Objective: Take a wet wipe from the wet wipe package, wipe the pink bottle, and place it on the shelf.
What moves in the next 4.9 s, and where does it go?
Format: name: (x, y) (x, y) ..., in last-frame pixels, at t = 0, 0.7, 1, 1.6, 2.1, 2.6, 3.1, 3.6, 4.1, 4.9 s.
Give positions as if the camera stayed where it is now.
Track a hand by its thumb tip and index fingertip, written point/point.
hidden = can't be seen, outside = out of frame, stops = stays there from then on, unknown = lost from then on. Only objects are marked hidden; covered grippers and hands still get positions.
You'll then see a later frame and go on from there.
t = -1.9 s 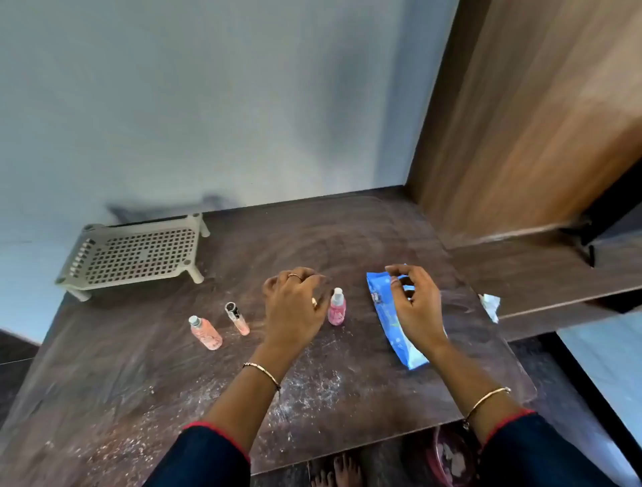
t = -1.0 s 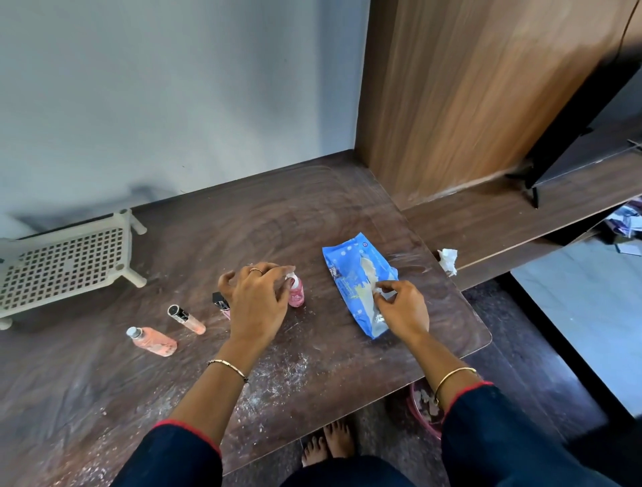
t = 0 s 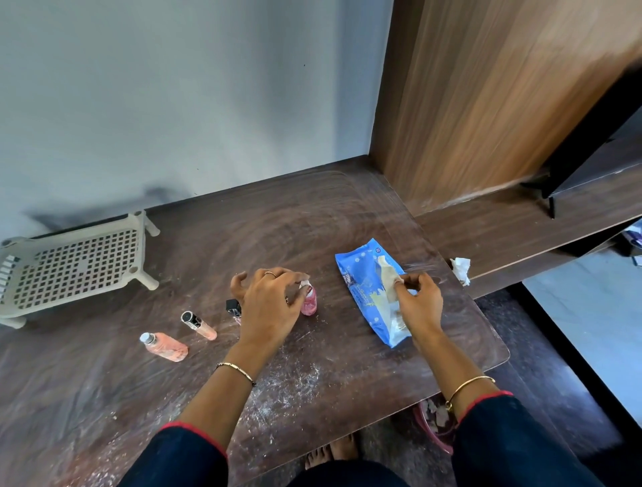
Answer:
white wet wipe: (389, 276) (403, 273) (418, 263) (362, 264) (279, 297) (294, 346) (240, 326) (218, 335) (196, 331) (260, 412)
pink spray bottle with white cap: (309, 299) (309, 299) (309, 299) (315, 304) (305, 312) (273, 309) (254, 312) (235, 307) (224, 310) (254, 363)
left hand: (307, 286)/(307, 276) (309, 287)/(308, 276) (307, 286)/(307, 274) (296, 278)/(305, 270) (265, 270)/(273, 266) (231, 277)/(239, 274) (217, 279)/(225, 278) (201, 282)/(210, 282) (199, 290)/(208, 292) (224, 338)/(228, 340)
right hand: (398, 280)/(400, 281) (412, 280)/(406, 278) (424, 272)/(419, 267) (365, 262)/(367, 252) (299, 310)/(272, 282) (333, 351)/(292, 329) (276, 348)/(237, 312) (242, 361)/(224, 319) (221, 359)/(205, 320) (276, 433)/(264, 400)

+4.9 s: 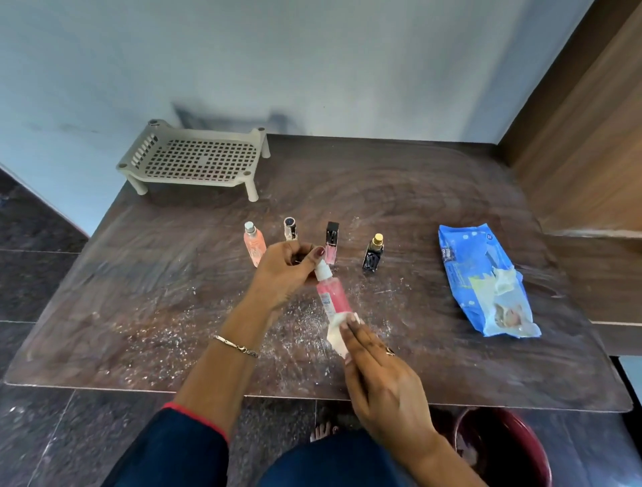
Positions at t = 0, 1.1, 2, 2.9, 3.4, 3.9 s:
white wet wipe: (339, 333) (352, 344) (331, 364) (326, 363) (306, 348) (314, 332)
pink spray bottle with white cap: (332, 295) (344, 349) (337, 349) (321, 355) (311, 359) (306, 353)
left hand: (323, 252)/(325, 256) (355, 309)/(355, 298) (351, 312)/(352, 301) (332, 317)/(330, 307) (320, 319)/(318, 302) (302, 315)/(300, 306)
right hand: (348, 361)/(343, 325) (364, 348)/(361, 347) (350, 369)/(339, 363) (338, 373)/(334, 368) (318, 357)/(317, 348) (318, 335)/(314, 334)

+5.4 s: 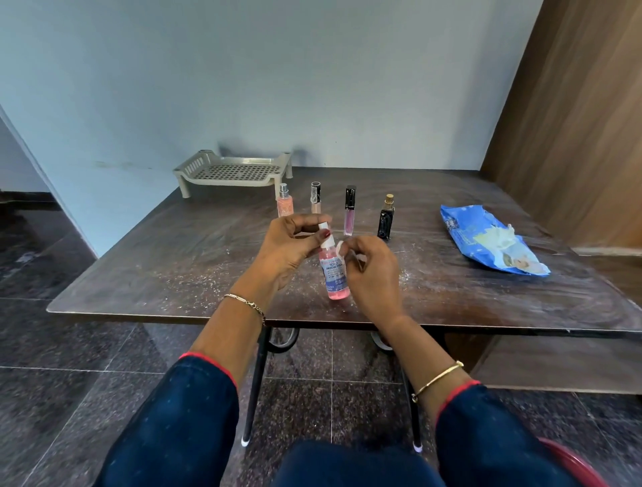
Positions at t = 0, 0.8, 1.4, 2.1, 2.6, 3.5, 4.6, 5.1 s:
white wet wipe: (342, 251) (328, 292) (340, 287) (333, 264) (324, 299) (343, 290) (358, 271) (345, 227)
pink spray bottle with white cap: (333, 267) (326, 265) (332, 266) (331, 274) (330, 268) (331, 256) (336, 226) (345, 243)
left hand: (330, 235)/(330, 221) (332, 241)/(328, 222) (329, 242)/(328, 224) (340, 246)/(336, 222) (341, 244)/(336, 222) (316, 232)/(316, 216) (354, 238)/(338, 219) (362, 259)/(344, 236)
right hand: (350, 258)/(339, 251) (336, 296)/(329, 288) (347, 298)/(341, 289) (343, 272)/(333, 265) (348, 322)/(333, 309) (352, 279)/(339, 267) (356, 255)/(352, 256) (360, 247)/(348, 226)

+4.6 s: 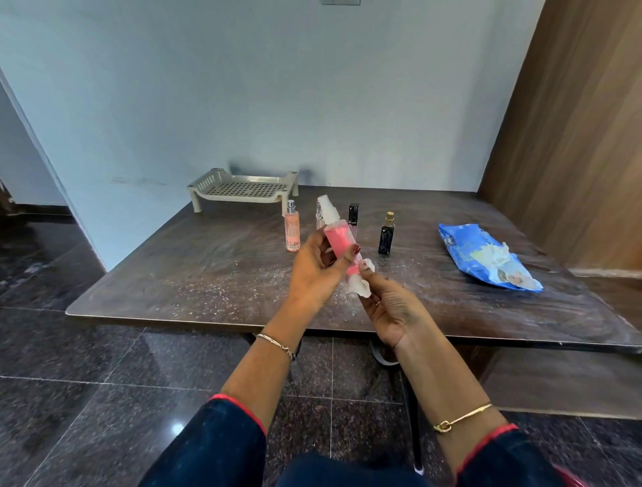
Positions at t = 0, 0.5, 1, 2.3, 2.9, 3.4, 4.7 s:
white wet wipe: (360, 281) (348, 240) (342, 243) (348, 227) (351, 232) (327, 267) (325, 278)
pink spray bottle with white cap: (340, 239) (349, 255) (340, 264) (349, 267) (337, 264) (318, 243) (311, 249)
left hand: (357, 251)/(343, 233) (364, 270)/(348, 248) (354, 276)/(338, 247) (358, 267)/(359, 255) (344, 263)/(349, 264) (322, 245)/(329, 237) (305, 251)/(329, 250)
right hand: (358, 266)/(354, 268) (362, 259)/(352, 239) (362, 252)/(351, 241) (365, 235)/(349, 225) (355, 240)/(346, 230) (338, 261)/(325, 247) (343, 290)/(327, 275)

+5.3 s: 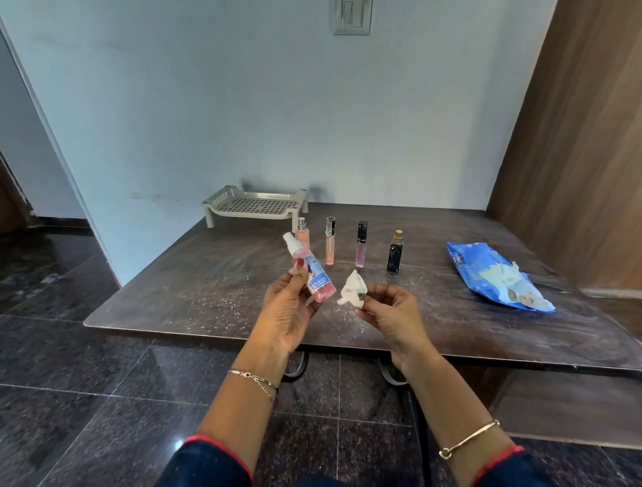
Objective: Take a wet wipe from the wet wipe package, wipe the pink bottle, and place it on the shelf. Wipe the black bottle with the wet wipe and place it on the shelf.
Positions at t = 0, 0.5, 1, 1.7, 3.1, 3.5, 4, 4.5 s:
white wet wipe: (352, 289) (329, 278) (321, 292) stops
pink spray bottle with white cap: (312, 270) (272, 249) (262, 208) (278, 194) stops
black bottle with gold cap: (395, 254) (395, 254) (395, 254) (395, 254) (395, 254) (395, 254) (388, 255) (307, 258)
left hand: (306, 268)/(314, 268) (270, 241)/(273, 243) (267, 200)/(263, 201) (283, 189)/(273, 185) (386, 200)/(388, 203) (402, 230)/(400, 228) (388, 230)/(387, 227) (308, 229)/(304, 227)
right hand: (356, 298)/(361, 290) (337, 273)/(335, 272) (319, 228)/(316, 227) (315, 175)/(313, 176) (435, 219)/(436, 223) (437, 242)/(440, 248) (410, 254)/(419, 261) (323, 280)/(324, 271)

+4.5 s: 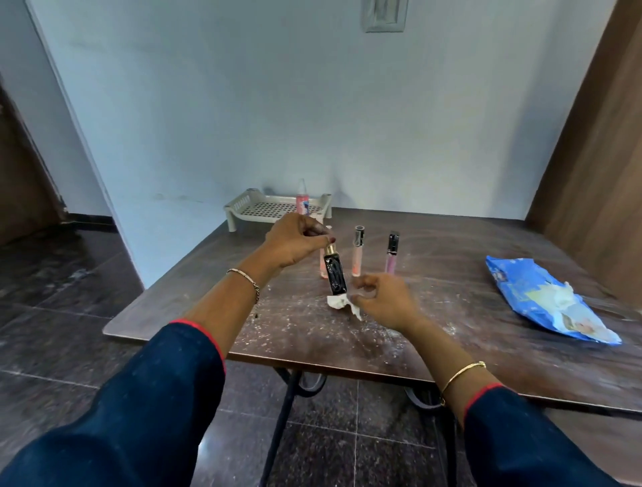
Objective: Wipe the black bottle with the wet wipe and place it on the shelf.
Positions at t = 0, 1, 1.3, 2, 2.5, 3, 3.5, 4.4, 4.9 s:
white wet wipe: (343, 304) (354, 283) (354, 296) (352, 287) (354, 313) (353, 292) (359, 323) (362, 266) (362, 295)
black bottle with gold cap: (334, 272) (359, 303) (358, 300) (359, 304) (356, 290) (355, 305) (353, 296) stops
left hand: (335, 240)/(331, 238) (361, 270)/(355, 268) (361, 274)/(354, 268) (360, 273)/(351, 269) (355, 277)/(349, 269) (357, 276)/(346, 271) (353, 279)/(345, 271) (350, 277)/(345, 269) (343, 279)/(339, 272)
right hand: (350, 295)/(350, 285) (371, 296)/(361, 285) (372, 309)/(362, 300) (365, 294)/(356, 285) (369, 317)/(360, 310) (370, 290)/(359, 289) (373, 323)/(359, 318) (359, 281)/(357, 275) (370, 315)/(358, 304)

